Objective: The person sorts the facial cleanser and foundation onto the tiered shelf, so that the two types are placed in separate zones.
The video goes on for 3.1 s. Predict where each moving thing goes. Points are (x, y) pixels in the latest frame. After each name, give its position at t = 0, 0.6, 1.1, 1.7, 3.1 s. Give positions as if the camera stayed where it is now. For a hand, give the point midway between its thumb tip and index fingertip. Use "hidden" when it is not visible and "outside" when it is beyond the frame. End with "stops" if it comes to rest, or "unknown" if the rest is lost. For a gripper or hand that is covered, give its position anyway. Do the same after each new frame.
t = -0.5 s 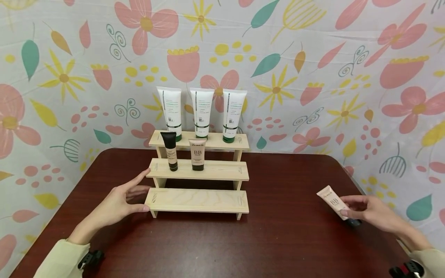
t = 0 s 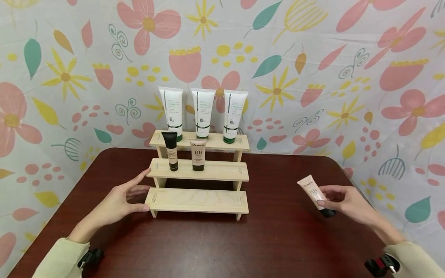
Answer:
beige BB cream tube with black cap: (316, 195) (291, 182) (276, 171) (248, 160) (228, 154)
right hand: (325, 195) (300, 183) (283, 173) (256, 161) (235, 157)

